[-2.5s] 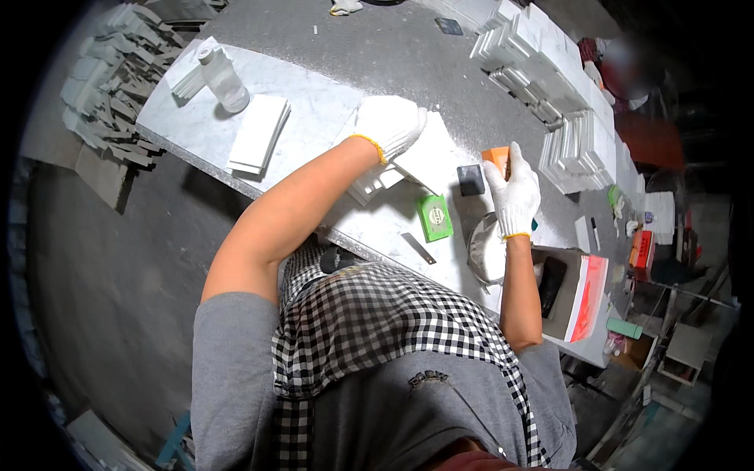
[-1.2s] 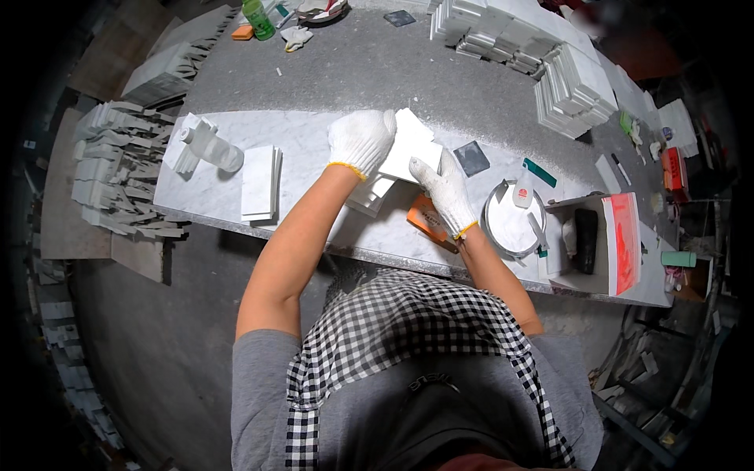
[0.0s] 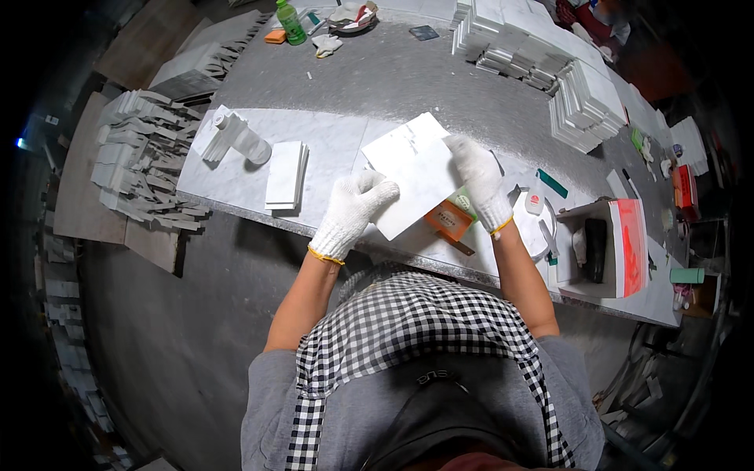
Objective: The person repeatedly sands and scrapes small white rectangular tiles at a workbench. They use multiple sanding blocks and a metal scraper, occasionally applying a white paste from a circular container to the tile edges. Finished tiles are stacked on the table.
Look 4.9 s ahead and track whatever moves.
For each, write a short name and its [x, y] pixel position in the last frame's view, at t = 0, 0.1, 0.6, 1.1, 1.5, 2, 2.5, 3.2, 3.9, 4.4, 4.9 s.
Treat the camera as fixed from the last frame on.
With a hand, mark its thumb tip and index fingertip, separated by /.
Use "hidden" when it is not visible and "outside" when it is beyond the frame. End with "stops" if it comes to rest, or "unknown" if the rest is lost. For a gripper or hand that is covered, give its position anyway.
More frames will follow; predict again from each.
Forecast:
white rectangular tile: [415, 188] [408, 194] [401, 190] [397, 206] [376, 209] [368, 219] [322, 192] [303, 179] [284, 164] [282, 174] [282, 174]
left hand: [396, 187]/[392, 196] [393, 190]/[392, 199] [377, 197]/[381, 202] [373, 212]/[391, 213] [367, 214]/[389, 204] [338, 207]/[388, 200] [315, 202]/[338, 191] [307, 189]/[301, 180] [300, 174]/[272, 176] [367, 173]/[346, 155] [377, 174]/[363, 152]
right hand: [447, 146]/[443, 140] [420, 163]/[441, 130] [455, 142]/[457, 134] [441, 164]/[424, 168] [425, 169]/[416, 156] [381, 169]/[417, 113] [405, 171]/[413, 142] [406, 174]/[414, 144] [406, 174]/[414, 144] [424, 163]/[432, 142] [453, 155]/[453, 140]

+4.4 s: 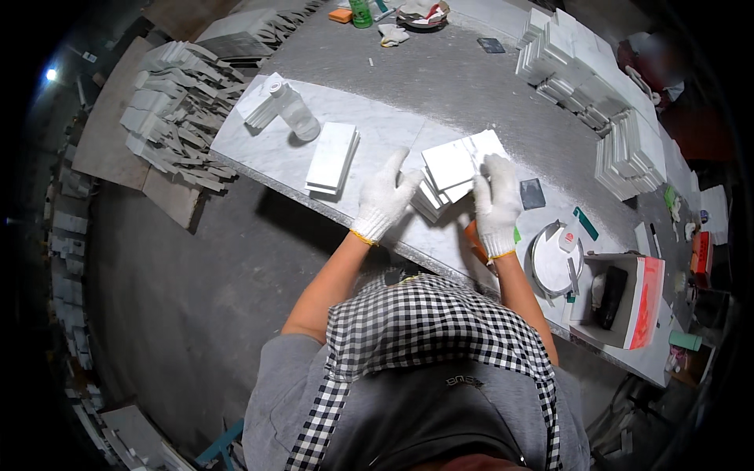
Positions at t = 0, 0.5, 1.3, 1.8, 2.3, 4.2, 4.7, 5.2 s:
white tile with grey veins: [463, 159] [465, 158] [475, 175] [478, 182] [442, 228] [452, 223] [452, 237] [472, 242]
left hand: [418, 176]/[399, 152] [429, 179]/[416, 152] [426, 206]/[431, 187] [424, 204]/[423, 192] [419, 192]/[422, 184] [402, 186]/[419, 200] [448, 206]/[449, 205] [460, 205]/[465, 210]
right hand: [478, 179]/[488, 160] [503, 176]/[504, 160] [491, 190]/[478, 187] [479, 204]/[470, 202] [471, 235]/[471, 240] [497, 208]/[481, 202] [466, 228]/[466, 211] [483, 226]/[484, 204]

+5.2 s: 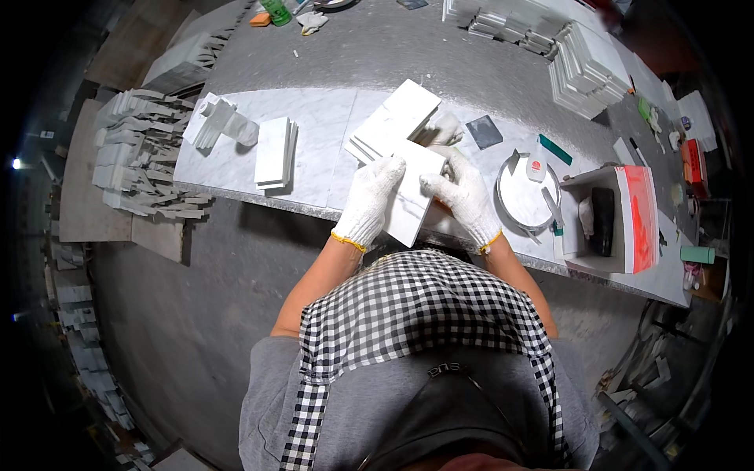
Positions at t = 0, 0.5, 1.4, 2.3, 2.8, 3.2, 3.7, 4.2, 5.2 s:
white tile with grey veins: [411, 192] [406, 194] [375, 189] [398, 152] [434, 171] [452, 182] [469, 190] [502, 168] [503, 178]
silver metal scraper blade: [551, 207] [551, 207] [551, 207] [551, 207] [551, 207] [551, 207] [546, 201] [533, 202] [527, 208]
left hand: [399, 160]/[409, 164] [392, 160]/[401, 160] [357, 144]/[381, 141] [374, 103]/[410, 132] [424, 132]/[441, 147] [455, 161]/[460, 158] [481, 168]/[485, 167] [516, 188]/[513, 161] [512, 209]/[507, 168]
right hand: [424, 174]/[424, 152] [465, 163]/[455, 158] [458, 222]/[464, 210] [471, 219]/[474, 210] [490, 232]/[487, 220] [551, 217]/[560, 204] [547, 214]/[555, 204] [542, 213]/[540, 210] [536, 216]/[530, 214]

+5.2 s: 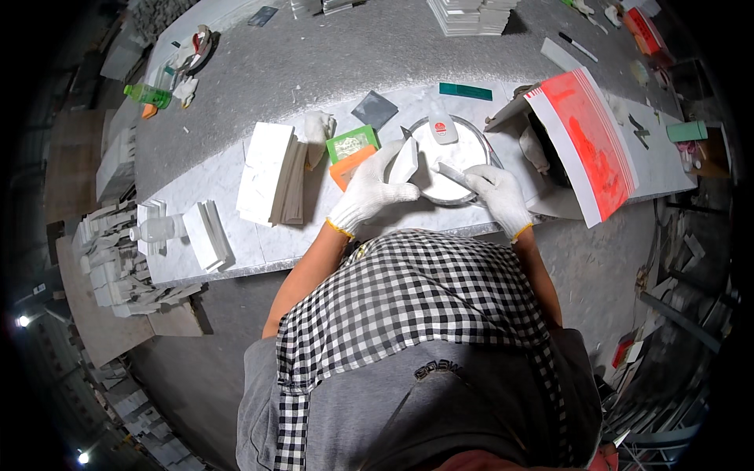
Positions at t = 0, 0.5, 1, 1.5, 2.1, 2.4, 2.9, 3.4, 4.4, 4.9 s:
white tile with grey veins: [404, 162] [413, 160] [422, 157] stops
silver metal scraper blade: [455, 175] [455, 170] [459, 165] [459, 162] [463, 157] [451, 167] [454, 171] [466, 177] hidden hidden
small glue bottle with red label: [441, 125] [441, 125] [441, 125] [441, 125] [441, 125] [441, 125] [441, 125] [441, 125] [470, 166] [470, 175]
left hand: [423, 196]/[409, 145] [434, 175]/[421, 154] [442, 172]/[418, 153] [442, 170]/[418, 153] [442, 172]/[422, 157] [440, 171]/[421, 155] [436, 172]/[423, 151] [436, 172]/[426, 153] [441, 174]/[418, 155] [443, 174]/[418, 152]
right hand: [469, 178]/[464, 177] [474, 180]/[466, 175] [477, 176]/[469, 170] [476, 174]/[472, 166] [483, 170]/[477, 163] [472, 180]/[463, 175] [475, 181]/[467, 176] [485, 167]/[491, 152] [471, 175]/[472, 165] [472, 176]/[473, 170]

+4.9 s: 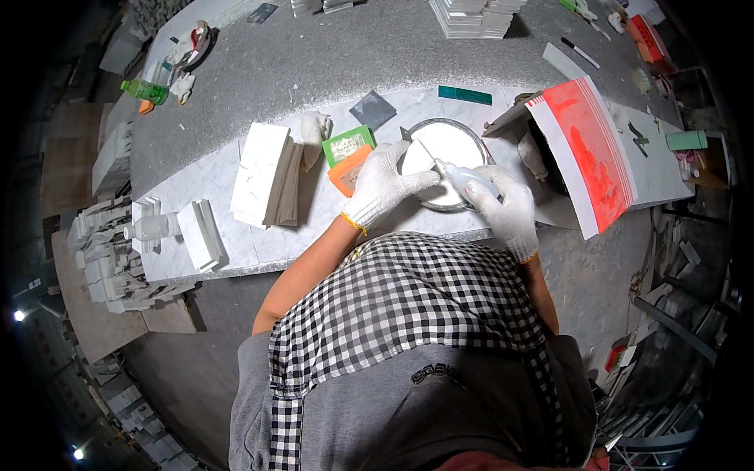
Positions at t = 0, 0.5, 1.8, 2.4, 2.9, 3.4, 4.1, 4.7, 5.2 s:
small glue bottle with red label: [468, 181] [468, 182] [468, 183] [472, 171] [439, 128] stops
right hand: [470, 183]/[471, 176] [469, 184]/[471, 177] [468, 184]/[471, 178] [474, 173]/[471, 165] [441, 134]/[447, 123] [481, 182]/[492, 167] [480, 182]/[477, 181] [471, 185]/[465, 176] [472, 184]/[466, 176]

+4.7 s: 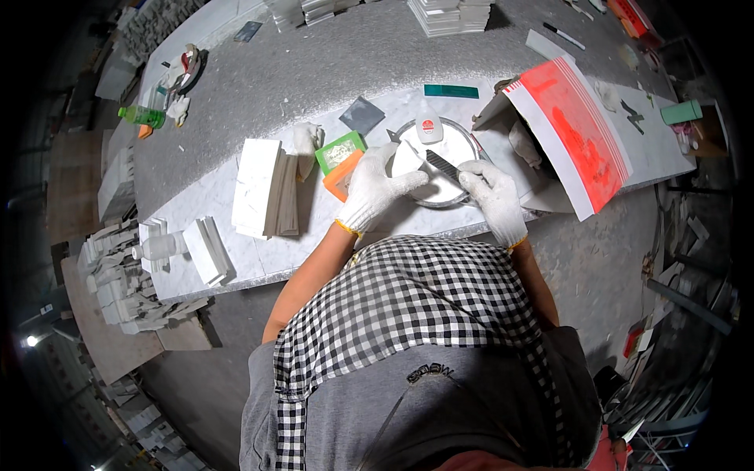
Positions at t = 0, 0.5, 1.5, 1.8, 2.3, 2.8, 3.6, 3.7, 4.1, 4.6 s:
white tile with grey veins: [405, 160] [405, 160] [398, 166] [398, 166] [403, 171] [411, 174] [416, 165] [412, 168] [352, 175] [342, 217]
silver metal scraper blade: [443, 165] [443, 163] [451, 173] [442, 170] [438, 161] [450, 160] [461, 172] [458, 171] [422, 201] [382, 225]
left hand: [426, 177]/[411, 157] [426, 178]/[412, 158] [415, 192]/[399, 154] [413, 194]/[397, 154] [417, 199]/[401, 159] [424, 204]/[406, 162] [420, 184]/[393, 141] [420, 186]/[388, 149] [380, 191]/[346, 167] [362, 233]/[325, 213]
right hand: [463, 179]/[458, 171] [464, 179]/[458, 171] [467, 180]/[465, 179] [462, 183]/[459, 180] [459, 177]/[456, 173] [468, 175]/[467, 170] [466, 191]/[471, 180] [468, 191]/[473, 183] [443, 216]/[445, 209] [401, 230]/[405, 226]

